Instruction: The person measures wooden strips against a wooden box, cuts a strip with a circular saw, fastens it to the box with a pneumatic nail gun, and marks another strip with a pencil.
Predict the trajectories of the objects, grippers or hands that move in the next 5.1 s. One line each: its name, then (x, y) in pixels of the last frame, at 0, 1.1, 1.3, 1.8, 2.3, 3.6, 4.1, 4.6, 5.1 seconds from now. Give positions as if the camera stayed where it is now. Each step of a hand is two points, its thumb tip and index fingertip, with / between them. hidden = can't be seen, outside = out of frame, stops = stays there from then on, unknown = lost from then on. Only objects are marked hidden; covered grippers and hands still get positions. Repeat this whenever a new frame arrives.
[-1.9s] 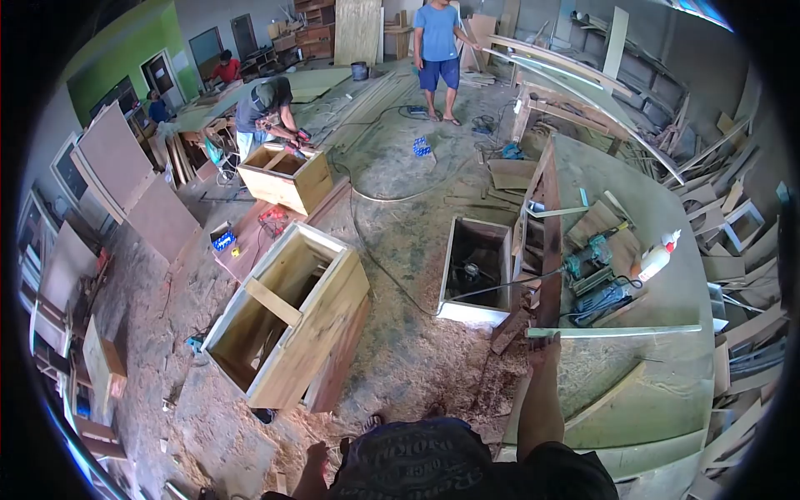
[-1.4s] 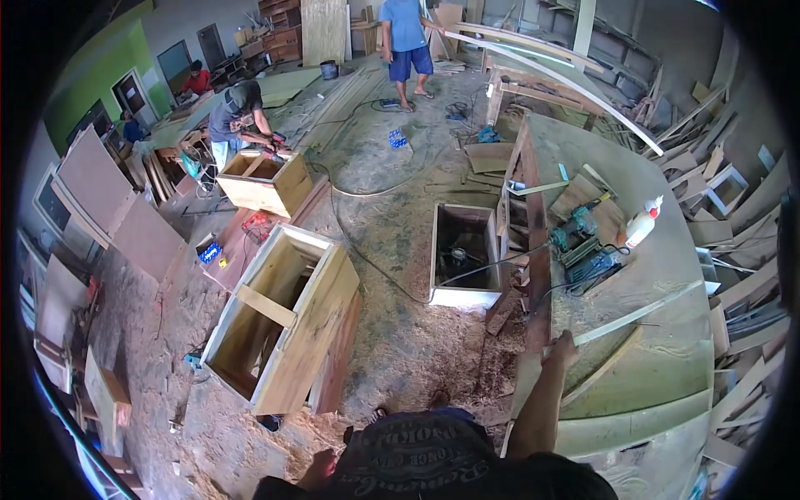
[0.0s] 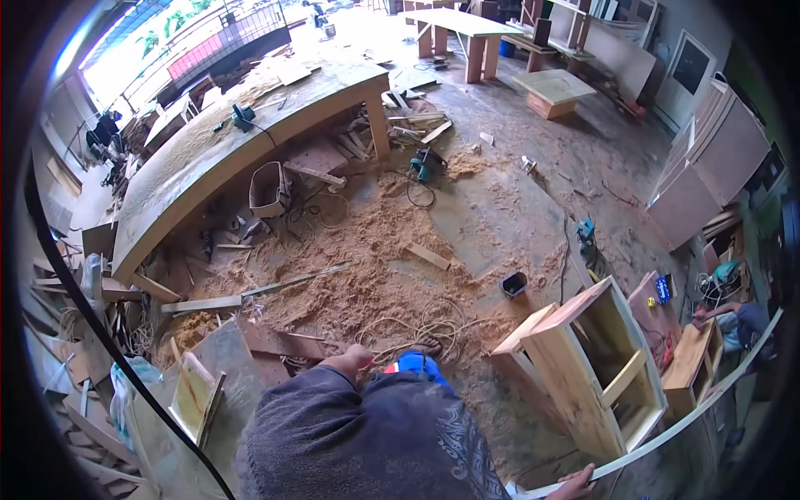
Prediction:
long pale wooden strip: (669, 432) (538, 283) (537, 285) (558, 294) (602, 256) (504, 375) (530, 367) (518, 361) (500, 377)
left hand: (365, 362)/(365, 362) (548, 297)/(544, 310) (544, 299)/(540, 311) (538, 324)/(541, 334) (610, 255)/(616, 265) (639, 279)/(649, 274) (593, 335)/(590, 326) (578, 332)/(575, 326) (577, 335)/(577, 327)
right hand: (596, 465)/(579, 469) (480, 406)/(494, 418) (470, 415)/(480, 422) (452, 413)/(462, 415) (477, 399)/(479, 412) (486, 390)/(493, 401) (472, 390)/(466, 403) (471, 393)/(466, 402) (468, 402)/(471, 404)

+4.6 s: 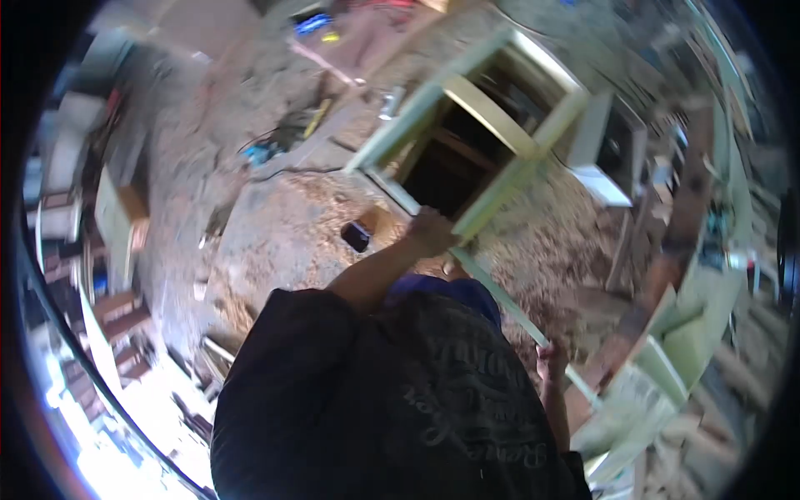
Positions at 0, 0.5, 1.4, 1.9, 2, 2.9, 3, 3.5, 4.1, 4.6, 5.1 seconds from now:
long pale wooden strip: (481, 276) (523, 322) (479, 279) (488, 282) (488, 281) (487, 282) (487, 282) (489, 283) (488, 282) (487, 287) (497, 277)
left hand: (454, 242)/(442, 241) (460, 244)/(444, 238) (432, 251)/(432, 226) (427, 235)/(432, 225) (429, 235)/(434, 225) (427, 240)/(433, 226) (429, 239)/(433, 225) (423, 241)/(434, 224) (426, 236)/(434, 224) (427, 243)/(432, 224) (441, 240)/(452, 209)
right hand: (537, 346)/(546, 347) (548, 352)/(548, 344) (541, 348)/(548, 342) (541, 316)/(553, 306) (537, 288)/(529, 280) (457, 240)/(452, 242) (456, 241)/(453, 243) (452, 244)/(450, 244) (524, 293)/(530, 292) (514, 318)/(523, 317) (530, 317)/(538, 317)

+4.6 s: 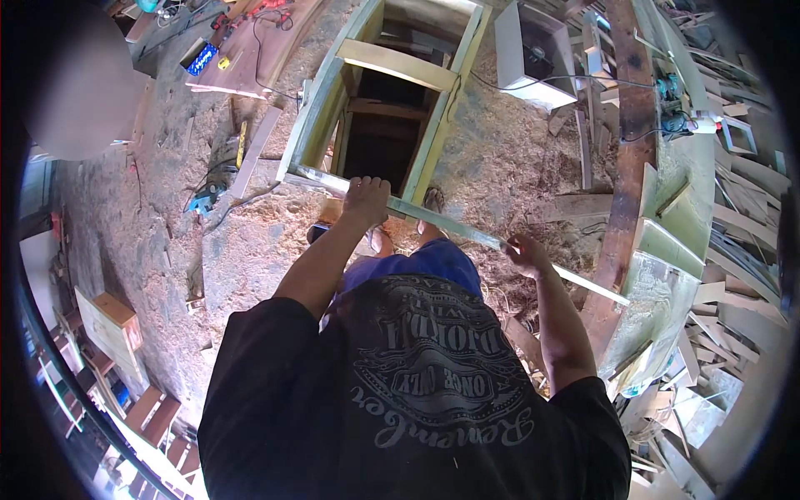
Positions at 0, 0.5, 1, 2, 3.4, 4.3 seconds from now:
long pale wooden strip: (462, 230) (466, 215) (489, 150) outside outside (468, 6)
left hand: (384, 211)/(381, 191) (394, 202)/(391, 168) (457, 119)/(413, 120) outside outside outside
right hand: (503, 249)/(511, 245) (517, 242)/(526, 239) (512, 164)/(517, 159) (529, 41)/(530, 39) (515, 26)/(518, 22) outside

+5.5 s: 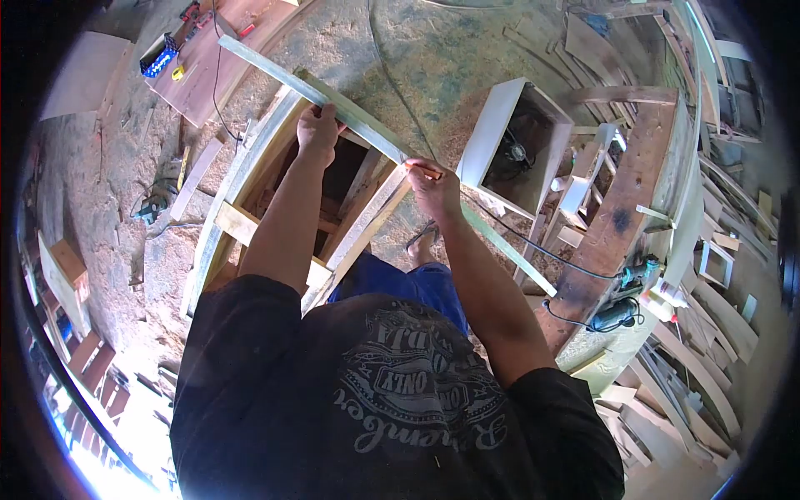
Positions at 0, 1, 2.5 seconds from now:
long pale wooden strip: (394, 152) (425, 180) (338, 409)
left hand: (332, 101)/(336, 105) (333, 97)/(335, 97) (276, 426)/(275, 419)
right hand: (412, 165)/(411, 162) (547, 295)/(542, 294) (354, 432)/(349, 421)

